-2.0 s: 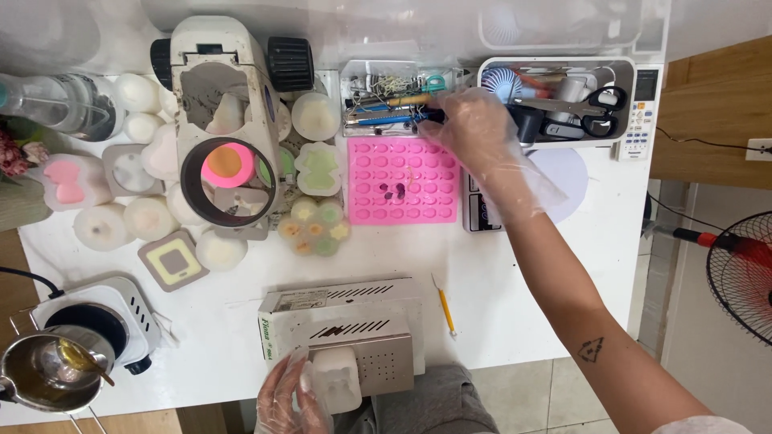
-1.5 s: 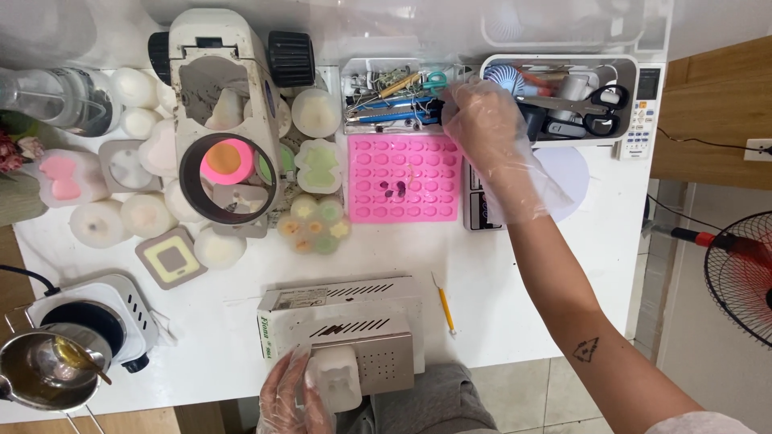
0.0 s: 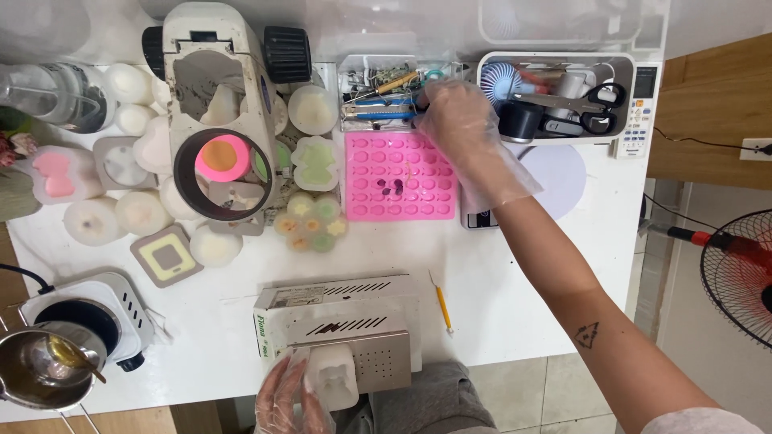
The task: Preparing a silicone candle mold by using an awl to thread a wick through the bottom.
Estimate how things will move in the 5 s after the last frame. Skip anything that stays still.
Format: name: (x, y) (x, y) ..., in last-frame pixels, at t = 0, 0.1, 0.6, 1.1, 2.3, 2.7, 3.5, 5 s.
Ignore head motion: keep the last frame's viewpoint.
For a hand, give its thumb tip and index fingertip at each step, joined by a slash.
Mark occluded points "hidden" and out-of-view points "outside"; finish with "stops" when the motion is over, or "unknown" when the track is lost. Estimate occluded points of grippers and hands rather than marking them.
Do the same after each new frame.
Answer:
translucent white silicone mold: (333, 376) (334, 375) (332, 375) (336, 380) hidden (349, 367) stops
candle wick with metal tab: hidden hidden hidden hidden (373, 400) outside outside hidden
left hand: (306, 387)/(299, 365) (306, 386)/(299, 365) (311, 384)/(308, 358) (312, 389)/(308, 362) (353, 408)/(373, 376) outside outside (321, 365)/(328, 341)
right hand: (423, 113)/(427, 107) (429, 110)/(431, 112) (413, 102)/(429, 96) (400, 108)/(406, 92) (385, 387)/(388, 385) outside outside (351, 360)/(362, 357)

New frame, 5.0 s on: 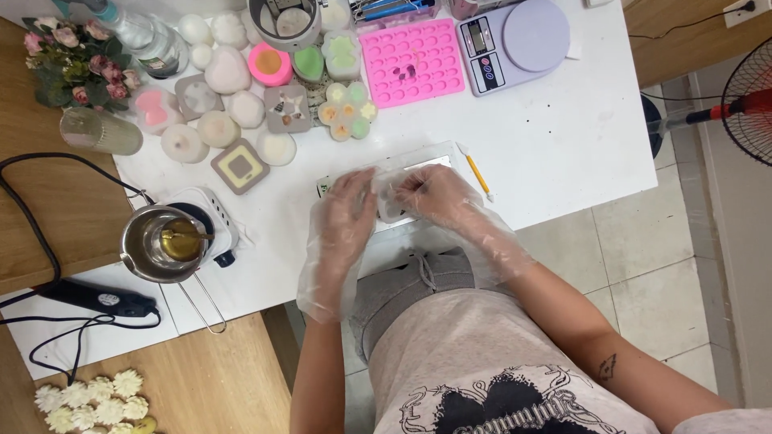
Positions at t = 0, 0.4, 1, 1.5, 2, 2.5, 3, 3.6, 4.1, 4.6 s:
translucent white silicone mold: (392, 199) (394, 188) (412, 161) (421, 169) (422, 172) (422, 170) (424, 172) (425, 173) (421, 183) (431, 186)
left hand: (373, 189)/(374, 169) (378, 172)/(378, 172) (385, 140)/(384, 145) (396, 135)/(402, 138) (398, 140)/(403, 144) (399, 140)/(411, 131) (402, 141)/(415, 136) (399, 139)/(421, 133) (401, 194)/(409, 146) (411, 148)/(418, 152)
right hand: (396, 196)/(406, 201) (407, 186)/(415, 186) (420, 165)/(424, 153) (423, 157)/(419, 145) (426, 160)/(423, 148) (421, 158)/(418, 141) (419, 157)/(420, 140) (423, 162)/(421, 144) (425, 169)/(425, 151) (432, 171)/(431, 156)

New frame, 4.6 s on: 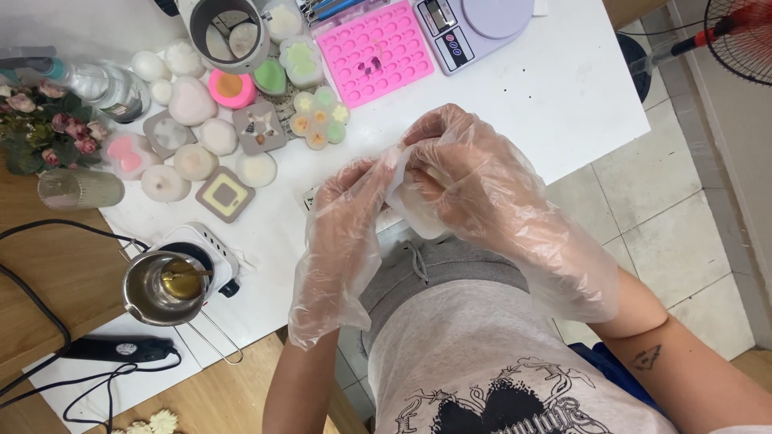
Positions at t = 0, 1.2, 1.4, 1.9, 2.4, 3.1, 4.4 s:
translucent white silicone mold: (416, 197) (363, 211) (361, 216) (286, 247) (298, 197) (319, 108) (443, 271)
wooden-handled awl: hidden outside outside outside hidden hidden (637, 219)
candle wick with metal tab: hidden (363, 224) (363, 224) (291, 251) (300, 202) (316, 115) (439, 267)
left hand: (387, 161)/(397, 162) (375, 219)/(345, 159) (384, 252)/(341, 179) (335, 266)/(270, 213) (336, 222)/(276, 158) (345, 136)/(272, 78) (400, 278)/(436, 274)
right hand: (414, 183)/(410, 166) (481, 142)/(484, 134) (473, 173)/(481, 152) (483, 102)/(485, 96) outside outside (676, 209)/(614, 223)

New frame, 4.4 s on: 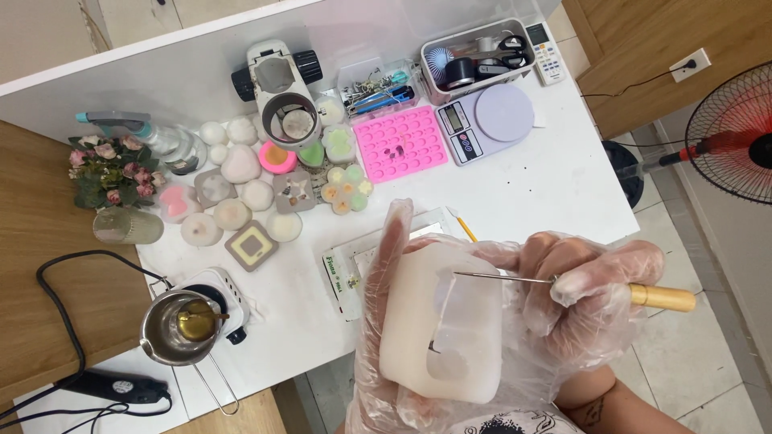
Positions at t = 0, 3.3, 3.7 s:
wooden-handled awl: (585, 286) (580, 322) (593, 300)
right hand: (610, 279)/(573, 289) (555, 320)/(551, 313) (610, 299)/(571, 318)

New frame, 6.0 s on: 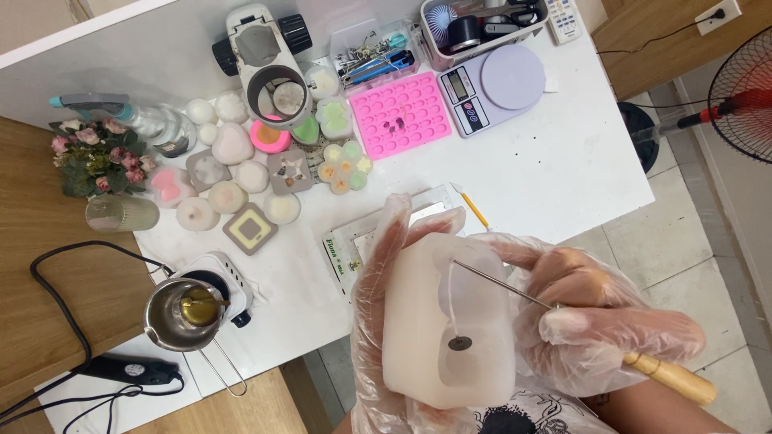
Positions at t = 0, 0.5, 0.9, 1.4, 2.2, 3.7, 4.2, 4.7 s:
translucent white silicone mold: hidden (445, 311) (410, 300) (437, 297) (450, 268) hidden (443, 245) (433, 235)
wooden-handled awl: (586, 329) (582, 317) (493, 323) (486, 336) (507, 303) hidden (497, 268) (483, 273)
candle wick with metal tab: hidden (449, 301) (449, 306) (448, 313) (463, 278) hidden (450, 249) (449, 252)
right hand: (491, 313)/(541, 312) (511, 304)/(529, 303) (488, 357)/(503, 336) (484, 352)/(490, 352) (480, 341)/(481, 307) (546, 340)/(533, 309) (490, 290)/(513, 256) (474, 301)/(467, 260)

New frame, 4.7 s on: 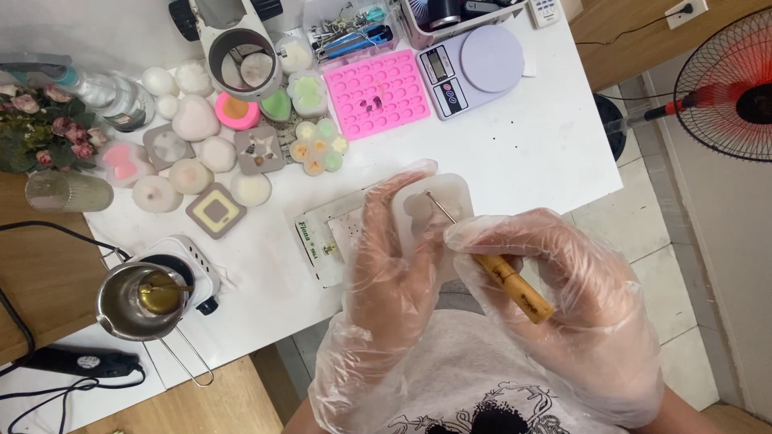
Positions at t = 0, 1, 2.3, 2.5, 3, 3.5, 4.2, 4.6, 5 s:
translucent white silicone mold: (432, 217) (445, 235) (455, 248) (455, 247) (454, 241) (446, 236) (442, 233) (439, 227) (435, 245)
wooden-handled awl: (489, 257) (701, 219) (565, 191) (565, 190) (568, 192) (555, 199) (495, 260) (482, 263) (603, 206)
candle wick with metal tab: (453, 234) (446, 240) (458, 255) (457, 254) (458, 250) (453, 239) (447, 239) (445, 231) (438, 247)
left hand: (445, 226)/(423, 174) (446, 214)/(453, 184) (456, 222)/(467, 196) (458, 223)/(467, 196) (458, 230)/(460, 191) (452, 224)/(447, 186) (447, 217)/(426, 178) (444, 204)/(432, 183) (437, 217)/(432, 195)
right hand: (477, 288)/(472, 243) (635, 205)/(660, 172) (580, 179)/(570, 189) (579, 180)/(571, 187) (567, 179)/(578, 182) (535, 185)/(542, 175) (458, 260)/(474, 247) (444, 277)/(460, 249) (596, 207)/(587, 203)

